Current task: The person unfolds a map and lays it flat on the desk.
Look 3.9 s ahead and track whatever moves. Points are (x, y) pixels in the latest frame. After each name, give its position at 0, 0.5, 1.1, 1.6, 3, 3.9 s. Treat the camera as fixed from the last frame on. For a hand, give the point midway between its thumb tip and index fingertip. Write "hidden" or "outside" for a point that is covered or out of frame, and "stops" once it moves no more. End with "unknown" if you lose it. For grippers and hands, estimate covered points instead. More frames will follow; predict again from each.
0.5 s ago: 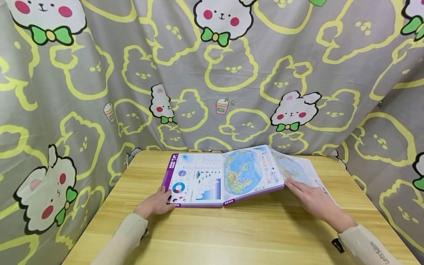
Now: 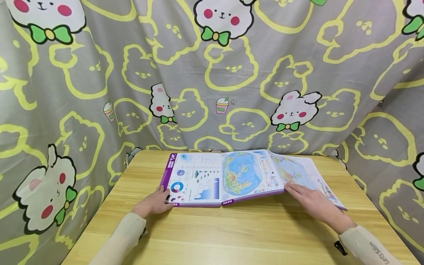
right hand: (295, 193) (295, 196) (292, 200) (291, 202) (286, 208) (287, 209)

